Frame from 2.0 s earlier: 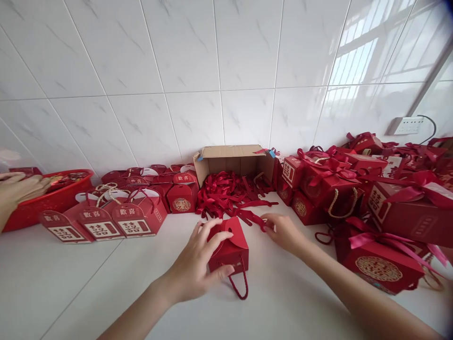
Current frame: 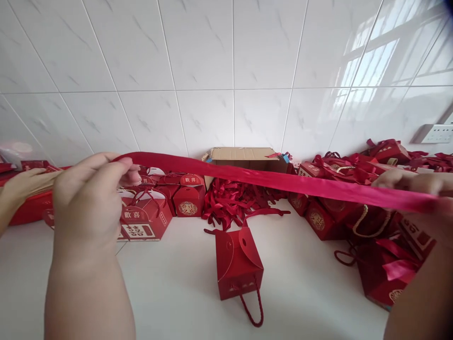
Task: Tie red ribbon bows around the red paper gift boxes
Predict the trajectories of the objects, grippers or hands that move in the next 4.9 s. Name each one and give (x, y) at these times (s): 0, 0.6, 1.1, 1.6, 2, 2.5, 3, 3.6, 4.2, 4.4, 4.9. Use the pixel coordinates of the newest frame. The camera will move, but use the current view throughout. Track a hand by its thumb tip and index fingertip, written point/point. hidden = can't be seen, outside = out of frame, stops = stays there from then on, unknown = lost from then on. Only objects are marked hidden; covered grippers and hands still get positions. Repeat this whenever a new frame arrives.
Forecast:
red gift box with cord handles: (239, 263) (241, 263) (241, 258) (240, 260) (240, 258) (239, 258) (250, 247) (252, 253) (253, 253) (253, 253) (250, 264)
red satin ribbon: (262, 178) (350, 188) (283, 237) (282, 243) (281, 247) (271, 231) (264, 228) (255, 246) (247, 225) (259, 232) (255, 240)
left hand: (128, 163)/(131, 166) (232, 249)/(235, 228) (247, 248)/(254, 237) (251, 239)/(253, 242) (250, 238)/(248, 242) (241, 220)/(230, 222) (235, 220)/(234, 224) (237, 224)/(239, 221) (184, 192)/(185, 189) (202, 196)/(207, 184) (236, 240)/(238, 241)

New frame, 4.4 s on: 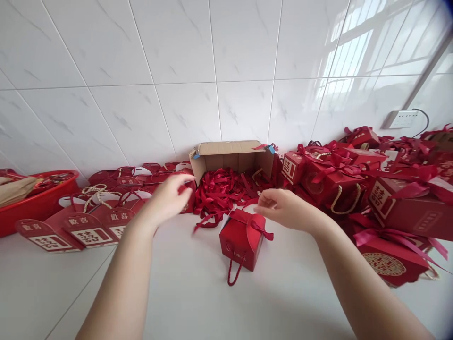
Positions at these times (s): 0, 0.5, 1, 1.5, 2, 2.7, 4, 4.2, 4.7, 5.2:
red gift box with cord handles: (242, 240) (240, 249) (243, 254) (252, 272) (250, 270) (248, 268) (249, 273) stops
red satin ribbon: (248, 221) (244, 229) (250, 228) (253, 242) (262, 249) (262, 249) (249, 243) (250, 241) (255, 250) (252, 242)
left hand: (190, 192)/(194, 180) (226, 230)/(228, 231) (223, 223)/(213, 228) (226, 246)/(215, 261) (215, 272)/(209, 277) (226, 285)/(226, 260) (179, 237)/(176, 252) (168, 230)/(161, 237) (176, 187)/(180, 194) (207, 158)/(209, 159)
right hand: (255, 211)/(262, 214) (259, 233)/(262, 237) (267, 229)/(271, 233) (269, 235)/(289, 240) (283, 241)/(285, 249) (276, 272)/(265, 255) (302, 233)/(301, 232) (310, 222)/(311, 218) (295, 189)/(306, 212) (276, 161)/(268, 179)

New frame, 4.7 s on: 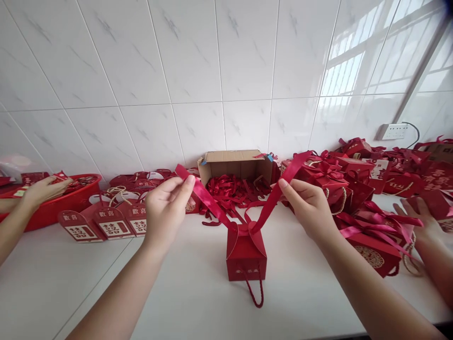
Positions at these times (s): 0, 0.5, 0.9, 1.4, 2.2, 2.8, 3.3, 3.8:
red satin ribbon: (248, 225) (245, 216) (245, 215) (241, 177) (242, 196) (249, 188) (244, 236) (245, 238)
left hand: (194, 179)/(195, 185) (216, 159)/(217, 161) (220, 160)/(221, 160) (238, 165)/(231, 158) (239, 180)/(239, 174) (232, 187)/(240, 173) (180, 236)/(184, 229) (237, 237)/(226, 236)
right hand: (278, 183)/(288, 201) (261, 161)/(257, 174) (259, 158)/(255, 172) (245, 167)/(246, 176) (253, 188)/(243, 194) (265, 184)/(267, 197) (309, 233)/(319, 243) (252, 234)/(266, 241)

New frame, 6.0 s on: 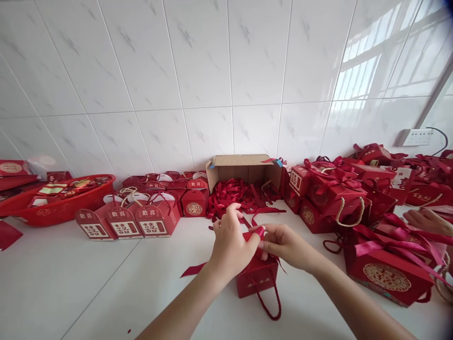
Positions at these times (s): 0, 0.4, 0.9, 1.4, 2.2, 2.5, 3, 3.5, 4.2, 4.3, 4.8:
red gift box with cord handles: (256, 267) (252, 267) (256, 270) (251, 269) (253, 271) (252, 271) (252, 271) stops
red satin ribbon: (255, 235) (242, 251) (254, 244) (259, 231) (249, 244) (250, 242) (252, 241) (254, 247) (254, 261) (254, 260) (257, 265)
left hand: (253, 231)/(244, 211) (240, 257)/(241, 236) (237, 244)/(228, 253) (266, 206)/(274, 222) (251, 247)/(245, 248) (251, 244)/(246, 247) (252, 238)/(249, 240) (250, 242)/(250, 242) (245, 245)/(250, 248) (243, 244)/(250, 248) (245, 252)/(244, 249)
right hand: (257, 243)/(252, 240) (252, 253)/(248, 263) (256, 239)/(256, 250) (248, 250)/(254, 261) (252, 240)/(256, 243) (253, 248)/(248, 244) (252, 244)/(249, 256) (256, 240)/(252, 255) (261, 242)/(243, 245) (263, 244)/(242, 250) (262, 253)/(245, 265)

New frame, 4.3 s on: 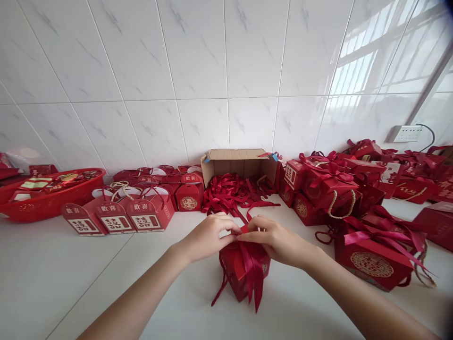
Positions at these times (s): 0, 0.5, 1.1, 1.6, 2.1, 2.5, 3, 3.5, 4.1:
red satin ribbon: (247, 252) (250, 257) (251, 254) (251, 252) (251, 253) (251, 252) (253, 244) stops
left hand: (236, 236)/(243, 241) (238, 244)/(237, 241) (237, 243)/(240, 238) (237, 246)/(235, 242) (239, 246)/(234, 243) (242, 238)/(233, 242) (249, 234)/(235, 240) (251, 241)/(233, 243) (253, 235)/(231, 242)
right hand: (256, 236)/(235, 242) (255, 245)/(238, 257) (251, 249)/(239, 258) (252, 248)/(239, 257) (251, 248)/(239, 258) (251, 250)/(240, 261) (261, 236)/(251, 250) (266, 230)/(259, 237) (259, 234)/(258, 239)

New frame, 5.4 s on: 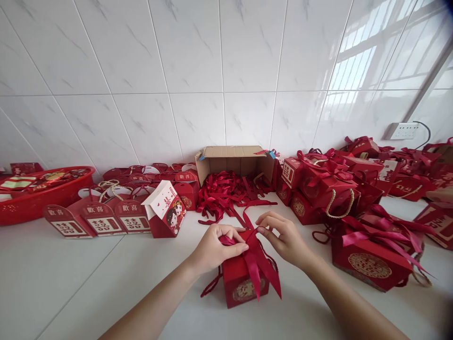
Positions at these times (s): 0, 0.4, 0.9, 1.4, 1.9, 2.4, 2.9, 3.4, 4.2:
red gift box with cord handles: (245, 274) (245, 277) (236, 282) (235, 279) (236, 278) stops
red satin ribbon: (251, 246) (250, 248) (241, 254) (238, 256) (242, 260) (241, 257) (237, 260) stops
left hand: (249, 246)/(231, 250) (250, 245)/(242, 251) (243, 246)/(232, 257) (243, 248)/(219, 254) (241, 262)/(220, 256) (239, 271)/(241, 249) (243, 276)/(216, 269) (219, 273)/(213, 276) (223, 261)/(202, 268)
right hand: (262, 227)/(262, 234) (259, 291)/(258, 267) (246, 285)/(234, 294) (255, 285)/(250, 286) (269, 271)/(276, 279) (247, 259)/(241, 243) (240, 257)/(238, 262) (245, 258)/(238, 266) (246, 258)/(239, 259)

